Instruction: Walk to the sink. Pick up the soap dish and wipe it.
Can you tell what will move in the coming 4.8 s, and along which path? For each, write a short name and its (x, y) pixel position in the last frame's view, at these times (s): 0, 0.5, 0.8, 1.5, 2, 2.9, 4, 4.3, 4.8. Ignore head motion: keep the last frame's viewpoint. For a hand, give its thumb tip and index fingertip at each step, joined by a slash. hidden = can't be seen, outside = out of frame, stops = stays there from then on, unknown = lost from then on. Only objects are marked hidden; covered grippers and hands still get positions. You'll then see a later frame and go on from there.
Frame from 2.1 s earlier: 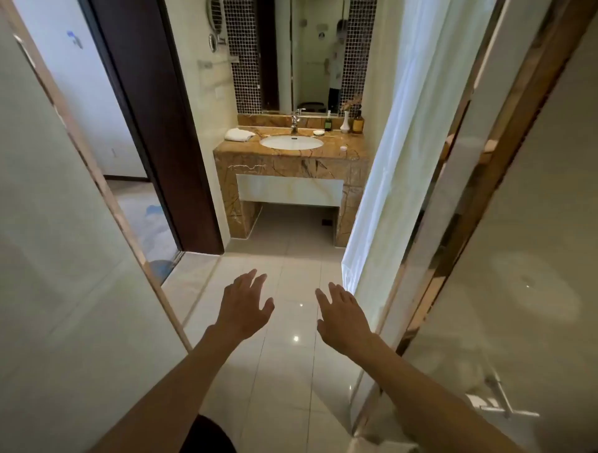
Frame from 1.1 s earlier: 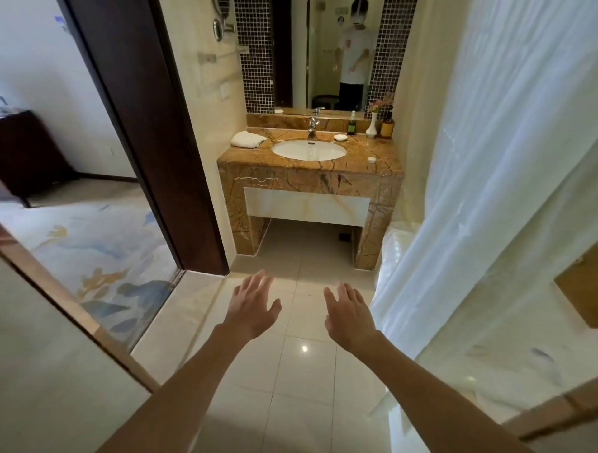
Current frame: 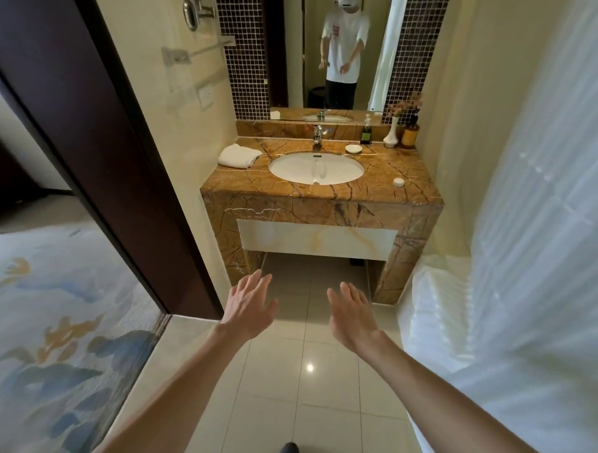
small white soap dish: (353, 148) (353, 148) (353, 148) (353, 148) (353, 148) (353, 148) (354, 149) (345, 149) (335, 151)
left hand: (275, 296)/(268, 271) (289, 237)/(284, 221) (316, 216)/(314, 201) (344, 173)/(340, 163) (346, 150)/(343, 144) (351, 142)/(348, 143) (353, 153)/(356, 154) (345, 155)/(347, 152) (338, 155)/(338, 152)
right hand: (338, 313)/(331, 297) (330, 257)/(333, 233) (350, 229)/(352, 213) (367, 185)/(370, 174) (366, 157)/(367, 150) (368, 143)/(365, 140) (355, 144)/(352, 147) (347, 145)/(346, 149) (334, 148)/(336, 146)

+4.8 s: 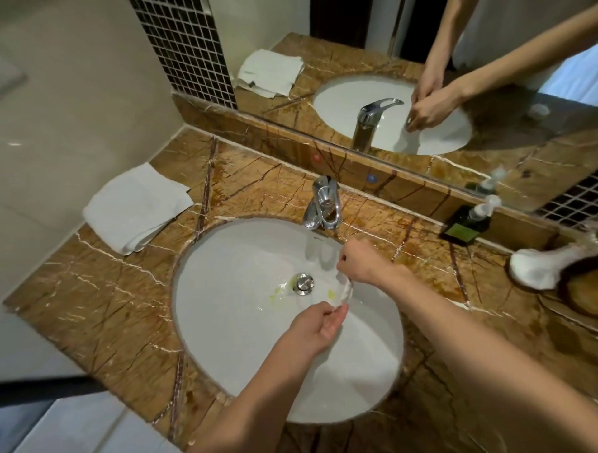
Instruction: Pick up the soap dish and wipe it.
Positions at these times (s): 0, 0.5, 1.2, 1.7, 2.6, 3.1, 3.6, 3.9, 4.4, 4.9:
small white soap dish: (337, 290) (331, 293) (254, 276) (157, 229) (108, 217) (93, 216) (103, 221) (90, 215) (99, 216) (105, 219)
left hand: (338, 309)/(340, 305) (328, 313)/(334, 314) (229, 276)/(235, 290) (142, 224)/(149, 223) (103, 220)/(96, 218) (100, 218)/(105, 215) (100, 221)/(106, 215) (98, 214)/(102, 207) (102, 214)/(110, 208) (104, 218)/(111, 210)
right hand: (347, 262)/(349, 270) (353, 271)/(353, 280) (278, 278)/(275, 269) (173, 226)/(177, 228) (142, 195)/(146, 195) (101, 212)/(95, 199) (132, 220)/(115, 213) (103, 216)/(92, 206) (122, 221)/(98, 210) (151, 217)/(126, 208)

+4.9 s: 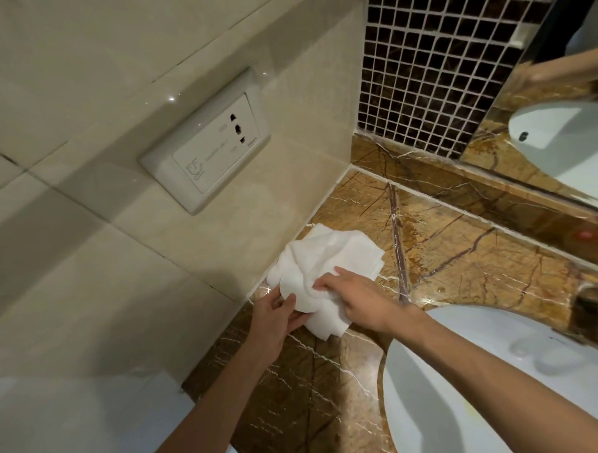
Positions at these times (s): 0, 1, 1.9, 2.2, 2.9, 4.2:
small white soap dish: (296, 295) (301, 296) hidden hidden (308, 275) (311, 273)
white folded towel: (325, 272) (330, 272) (333, 276) (332, 274) (345, 266) (343, 272)
left hand: (297, 295)/(298, 282) (296, 295)/(300, 284) (313, 299)/(317, 275) (306, 272)/(311, 287) (313, 275)/(311, 291) (311, 294)/(316, 269)
right hand: (349, 296)/(316, 281) (353, 308)/(321, 293) (351, 284)/(343, 272) (342, 266)/(338, 254) (327, 263)/(315, 265) (364, 258)/(355, 246)

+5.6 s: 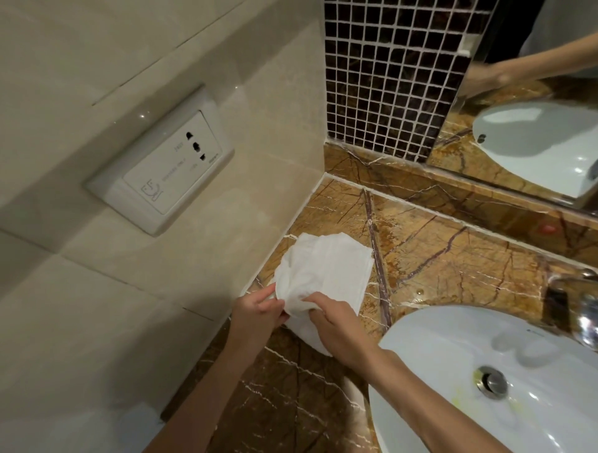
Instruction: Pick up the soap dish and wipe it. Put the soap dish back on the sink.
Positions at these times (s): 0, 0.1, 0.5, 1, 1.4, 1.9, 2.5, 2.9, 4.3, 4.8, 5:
small white soap dish: (288, 294) (288, 296) (284, 295) (295, 289) (379, 311) outside outside outside outside outside outside
left hand: (282, 301)/(283, 282) (285, 302)/(286, 285) (281, 297)/(284, 281) (281, 294)/(287, 277) (355, 317)/(360, 291) (574, 447)/(589, 418) outside outside outside outside outside
right hand: (312, 306)/(295, 297) (308, 300)/(290, 290) (308, 306)/(292, 302) (367, 281)/(369, 269) (394, 315)/(395, 324) outside outside outside outside outside outside

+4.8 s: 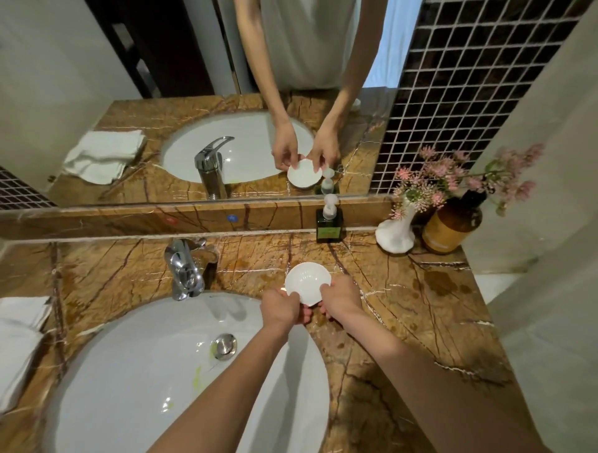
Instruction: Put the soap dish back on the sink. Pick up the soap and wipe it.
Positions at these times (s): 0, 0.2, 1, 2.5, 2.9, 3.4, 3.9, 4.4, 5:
left hand: (289, 301)/(295, 301) (301, 299)/(308, 305) (291, 285)/(292, 291) (297, 317)/(297, 302) (350, 413)/(352, 361) outside outside outside outside
right hand: (329, 288)/(325, 292) (329, 265)/(330, 265) (303, 259)/(306, 247) (333, 318)/(340, 293) (370, 411)/(371, 359) outside outside outside outside

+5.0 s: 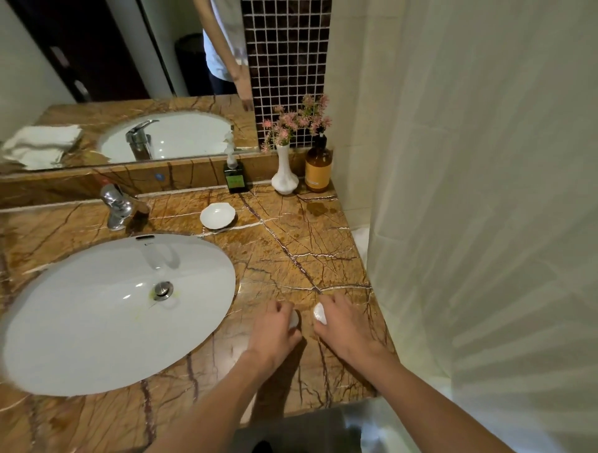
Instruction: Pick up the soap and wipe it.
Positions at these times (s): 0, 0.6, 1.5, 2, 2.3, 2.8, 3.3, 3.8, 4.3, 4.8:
round white soap: (320, 313) (235, 248) (223, 212) (212, 216) (213, 214) (214, 215) (215, 216) (214, 216) (217, 211) (217, 211)
round white soap: (293, 319) (208, 237) (215, 217) hidden hidden hidden hidden hidden hidden hidden
left hand: (300, 329)/(294, 304) (213, 241)/(204, 226) (219, 220)/(215, 208) (213, 225)/(206, 208) (214, 224)/(205, 210) (213, 225)/(205, 212) (213, 223)/(206, 210) (215, 223)/(206, 210) (216, 218)/(211, 209) (217, 216)/(213, 211)
right hand: (313, 320)/(316, 293) (225, 250)/(235, 236) (221, 215)/(221, 199) (212, 218)/(210, 209) (212, 217)/(208, 205) (214, 219)/(210, 207) (213, 219)/(212, 208) (213, 218)/(210, 205) (224, 215)/(222, 198) (223, 216)/(222, 200)

